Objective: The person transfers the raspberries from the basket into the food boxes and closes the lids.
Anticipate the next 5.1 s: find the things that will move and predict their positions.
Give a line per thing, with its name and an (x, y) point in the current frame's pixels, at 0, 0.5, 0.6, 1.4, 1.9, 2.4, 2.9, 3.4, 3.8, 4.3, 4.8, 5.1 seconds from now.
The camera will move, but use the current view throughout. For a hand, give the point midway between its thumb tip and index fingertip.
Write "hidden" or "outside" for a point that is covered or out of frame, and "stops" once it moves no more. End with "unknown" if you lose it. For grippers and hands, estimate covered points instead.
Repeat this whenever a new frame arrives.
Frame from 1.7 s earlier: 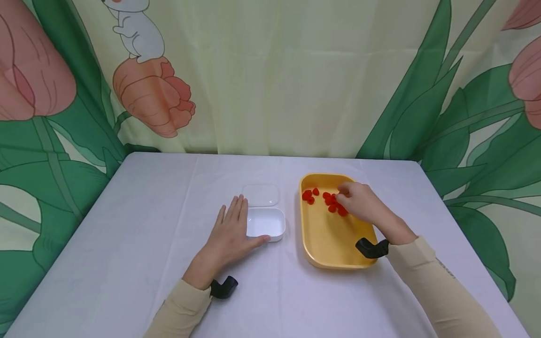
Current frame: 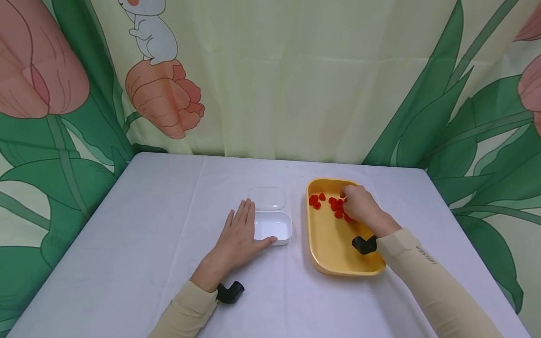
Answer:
red raspberry: hidden hidden hidden (337, 203) (335, 205) (332, 200) (326, 199) (307, 199) (296, 202) (284, 209) (276, 214) (275, 217)
right hand: (346, 202) (346, 206) (346, 206) (342, 206) (338, 202) (334, 199) (327, 195) (310, 196) (299, 198) (286, 207) (278, 213) (276, 215)

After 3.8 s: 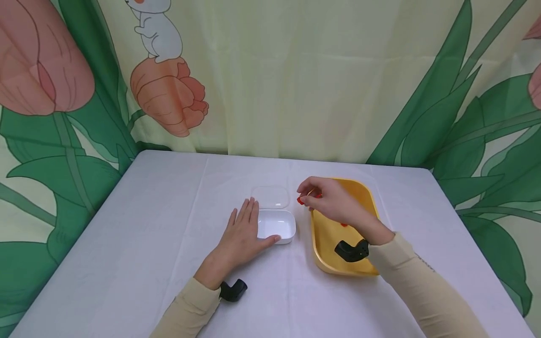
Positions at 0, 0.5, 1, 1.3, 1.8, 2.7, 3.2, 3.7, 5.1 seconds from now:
red raspberry: (300, 200) (288, 208) (280, 213) (279, 216) (258, 232) stops
right hand: (302, 198) (290, 206) (282, 212) (279, 214) (278, 218) (300, 200) (319, 199) (334, 203) (344, 215)

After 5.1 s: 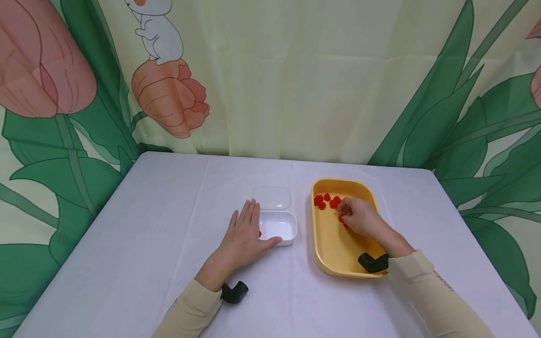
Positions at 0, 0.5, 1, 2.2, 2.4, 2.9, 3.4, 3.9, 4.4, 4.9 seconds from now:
red raspberry: (341, 218) (340, 218) (339, 217) (327, 207) (324, 206) (314, 204) (298, 207) (286, 213) (278, 221) (289, 234)
right hand: (345, 216) (344, 216) (343, 214) (330, 205) (327, 204) (317, 203) (300, 205) (288, 212) (279, 221) (277, 223)

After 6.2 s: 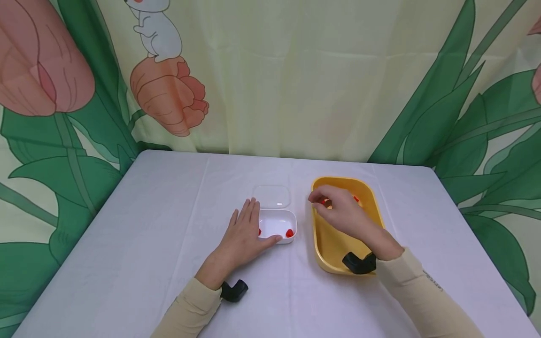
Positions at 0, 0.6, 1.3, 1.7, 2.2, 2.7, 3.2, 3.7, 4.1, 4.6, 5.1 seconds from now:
red raspberry: (347, 223) (347, 223) (347, 223) (347, 223) (347, 223) (346, 223) (346, 224) (340, 221) (336, 214) (329, 207) (313, 205)
right hand: (314, 204) (330, 210) (339, 218) (340, 221) (345, 218) (347, 221) (347, 224) (343, 220) (338, 213) (333, 206) (316, 205)

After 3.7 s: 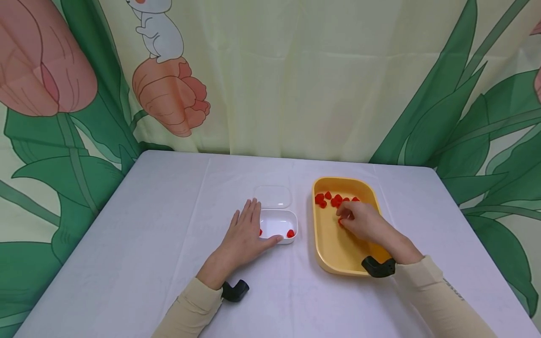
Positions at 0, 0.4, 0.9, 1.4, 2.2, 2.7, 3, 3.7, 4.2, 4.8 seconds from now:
red raspberry: (341, 222) (337, 214) (330, 208) (314, 206) (289, 216) (285, 220) (285, 221) (270, 223) stops
right hand: (344, 220) (339, 214) (334, 206) (317, 205) (290, 218) (286, 221) (286, 223) (292, 218) (308, 208) (324, 206)

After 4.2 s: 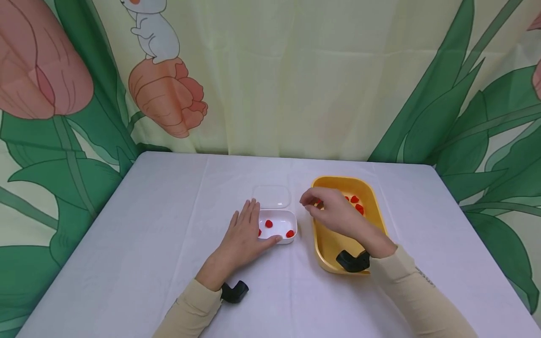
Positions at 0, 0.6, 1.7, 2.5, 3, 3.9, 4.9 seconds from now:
right hand: (306, 208) (323, 205) (346, 210) (347, 213) (351, 211) (346, 220) (339, 216)

